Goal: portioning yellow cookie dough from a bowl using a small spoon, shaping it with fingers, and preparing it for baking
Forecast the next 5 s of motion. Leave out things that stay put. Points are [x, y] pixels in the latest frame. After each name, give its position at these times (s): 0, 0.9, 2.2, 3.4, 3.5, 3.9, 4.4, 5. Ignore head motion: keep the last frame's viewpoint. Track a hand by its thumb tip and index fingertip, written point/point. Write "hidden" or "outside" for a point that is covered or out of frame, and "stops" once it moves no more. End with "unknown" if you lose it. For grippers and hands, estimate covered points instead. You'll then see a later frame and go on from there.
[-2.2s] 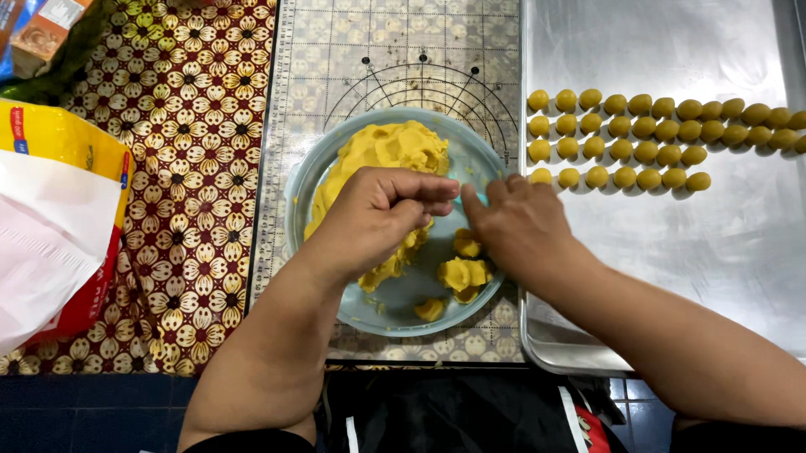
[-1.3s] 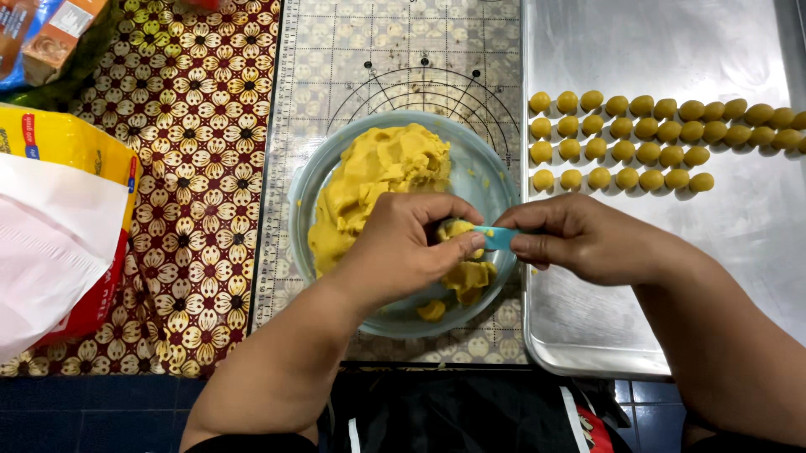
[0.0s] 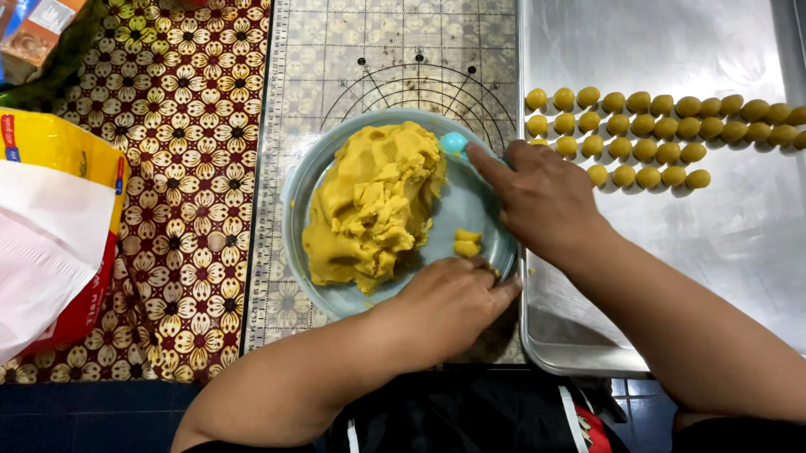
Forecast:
small turquoise measuring spoon: [466, 150] [449, 186] [495, 216] [498, 222] [494, 227] [491, 243] [484, 225] [466, 151]
yellow dough portion: hidden hidden [466, 210] [460, 219] [456, 225] [448, 234] hidden hidden
left hand: [494, 299]/[510, 289] [438, 186]/[451, 170] [456, 221]/[462, 167] [494, 265]/[489, 185] [492, 255]/[485, 198] [467, 246]/[481, 227] [442, 200]/[440, 220] [469, 282]/[508, 258]
right hand: [514, 194]/[472, 145] [493, 214]/[463, 199] [524, 223]/[496, 230] [526, 234]/[503, 238] [524, 237]/[500, 243] [517, 258]/[487, 258] [506, 237]/[487, 231] [503, 183]/[471, 152]

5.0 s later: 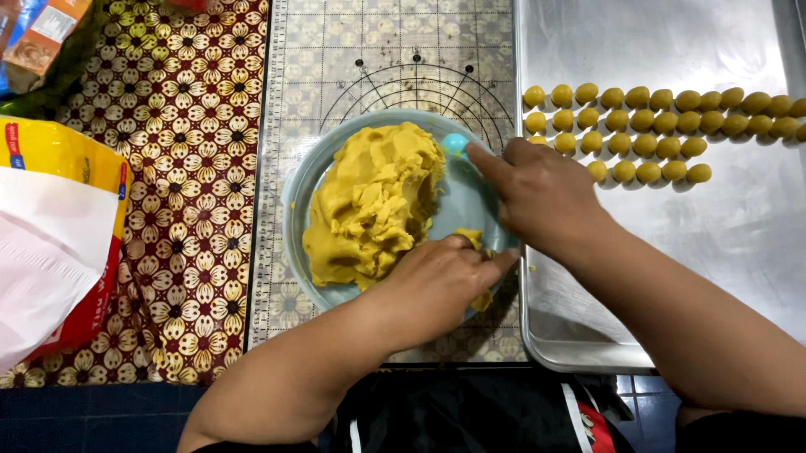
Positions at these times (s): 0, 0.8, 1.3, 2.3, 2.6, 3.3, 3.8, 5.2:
small turquoise measuring spoon: [465, 150] [445, 166] [438, 203] [440, 234] [475, 221] [499, 243] [503, 242] [514, 228]
yellow dough portion: hidden hidden hidden hidden [442, 224] [460, 234] [464, 230] [476, 215]
left hand: [470, 281]/[508, 256] [404, 207]/[399, 175] [406, 202]/[401, 174] [405, 203]/[400, 173] [430, 199]/[440, 169] [485, 249]/[485, 219] [487, 235]/[489, 216] [462, 204]/[441, 138]
right hand: [503, 181]/[470, 150] [487, 202]/[458, 181] [490, 240]/[456, 219] [494, 258]/[458, 243] [508, 216]/[470, 220] [516, 253]/[488, 255] [523, 250]/[495, 257] [532, 241]/[503, 243]

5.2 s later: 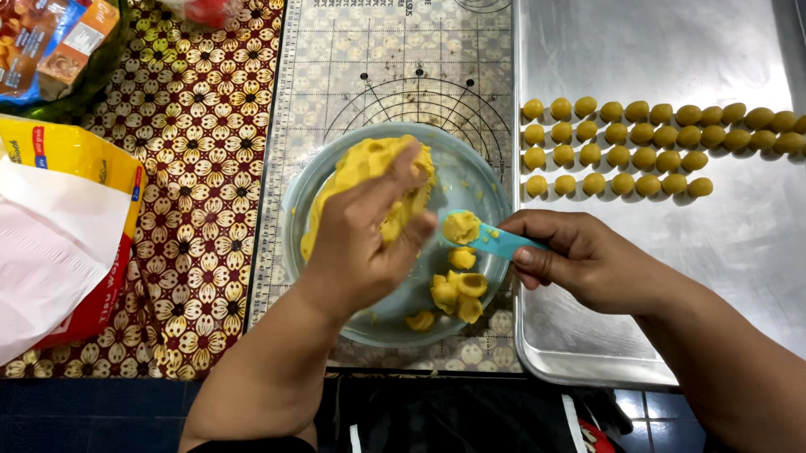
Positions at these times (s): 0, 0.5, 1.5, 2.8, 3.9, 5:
small turquoise measuring spoon: [497, 240] [484, 252] [499, 203] [466, 216] [478, 248] [491, 244]
yellow dough portion: [461, 226] [449, 234] hidden [494, 287] stops
yellow dough portion: hidden hidden hidden [433, 202] [449, 230] [464, 219]
left hand: [434, 214]/[421, 151] [460, 245]/[457, 186] [459, 303]/[516, 267] [442, 213]/[416, 175] [461, 228]/[482, 219] [464, 231]/[457, 202]
right hand: [515, 253]/[487, 255] [501, 268]/[477, 265] [527, 227]/[505, 202] [483, 230]/[449, 219] [496, 260]/[471, 245] [502, 252]/[468, 243]

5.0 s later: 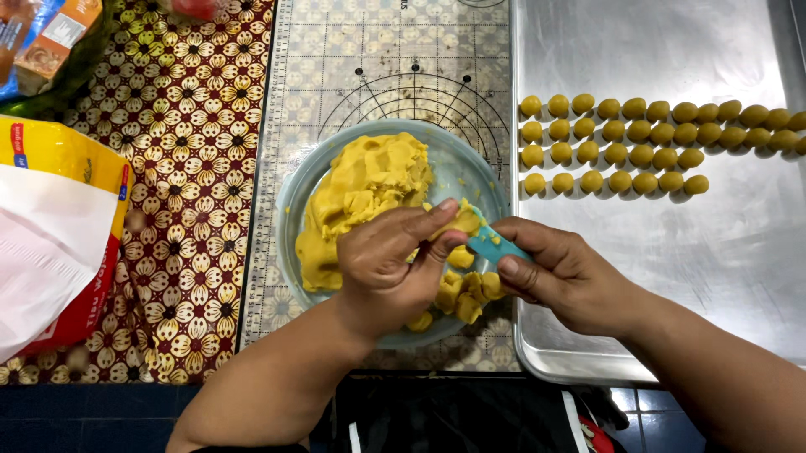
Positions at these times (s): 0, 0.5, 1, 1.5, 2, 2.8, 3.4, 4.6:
small turquoise measuring spoon: [491, 244] [494, 233] [486, 236] [473, 257] [478, 227] [458, 196] [416, 198] [481, 243]
yellow dough portion: [463, 219] [467, 211] [459, 216] [443, 233] [450, 243] [460, 257] stops
yellow dough portion: hidden hidden hidden hidden hidden hidden [394, 188] [446, 228]
left hand: [465, 232]/[457, 203] [403, 192]/[393, 174] [468, 252]/[459, 181] [452, 243]/[465, 198] [439, 247]/[449, 238] [376, 210]/[370, 179] [388, 202]/[384, 197] [459, 230]/[472, 203]
right hand: [502, 253]/[468, 243] [509, 248]/[475, 239] [495, 249]/[463, 240] [486, 269]/[462, 267] [495, 259]/[482, 239] [480, 211]/[456, 193] [430, 209]/[416, 206] [494, 249]/[463, 237]

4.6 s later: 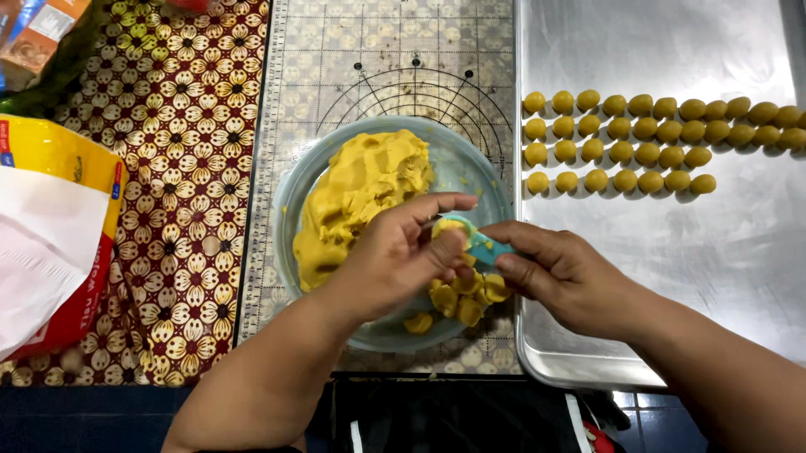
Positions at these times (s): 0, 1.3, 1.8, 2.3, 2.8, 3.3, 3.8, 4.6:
small turquoise measuring spoon: [485, 247] [498, 250] [496, 245] [486, 258] [477, 267] [499, 223] [513, 215] [452, 183]
yellow dough portion: [450, 232] [468, 228] [466, 227] [451, 241] [443, 246] [465, 249] [466, 249] [465, 239]
left hand: [463, 235]/[476, 205] [468, 227]/[459, 211] [381, 184]/[375, 160] [471, 254]/[464, 225] [450, 257]/[452, 229] [461, 245]/[470, 230] [483, 261]/[476, 239] [401, 232]/[385, 189]
right hand: [499, 253]/[466, 240] [508, 260]/[470, 245] [509, 257]/[474, 240] [497, 275]/[471, 253] [491, 287]/[465, 259] [510, 245]/[492, 229] [525, 238]/[509, 224] [482, 205]/[459, 181]

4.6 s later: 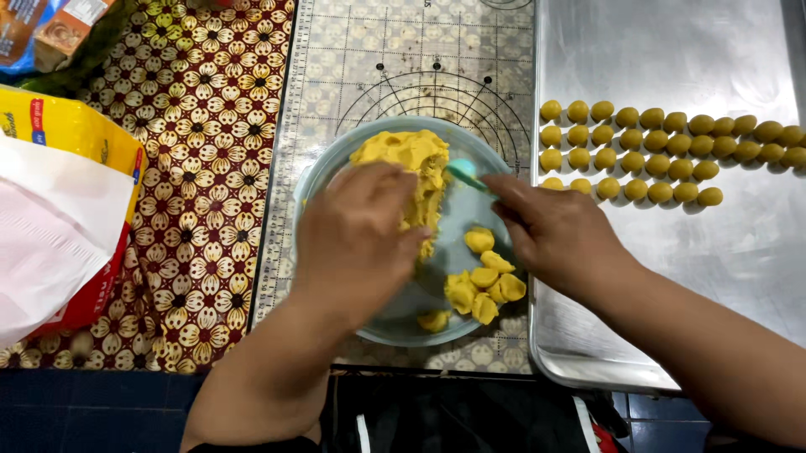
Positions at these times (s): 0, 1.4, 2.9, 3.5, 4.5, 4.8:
small turquoise measuring spoon: [474, 180] [507, 250] [509, 270] [503, 251] [466, 241] [456, 238]
yellow dough portion: hidden [476, 241] [474, 255] [470, 210] [423, 196] [410, 193]
left hand: [426, 224]/[414, 181] [477, 210]/[505, 207] [492, 266]/[497, 241] [484, 233]/[490, 218] [434, 186]/[447, 204] [444, 194]/[437, 187]
right hand: [503, 202]/[480, 178] [522, 265]/[493, 264] [521, 286]/[482, 277] [516, 273]/[492, 240] [485, 236]/[456, 218] [489, 244]/[471, 241]

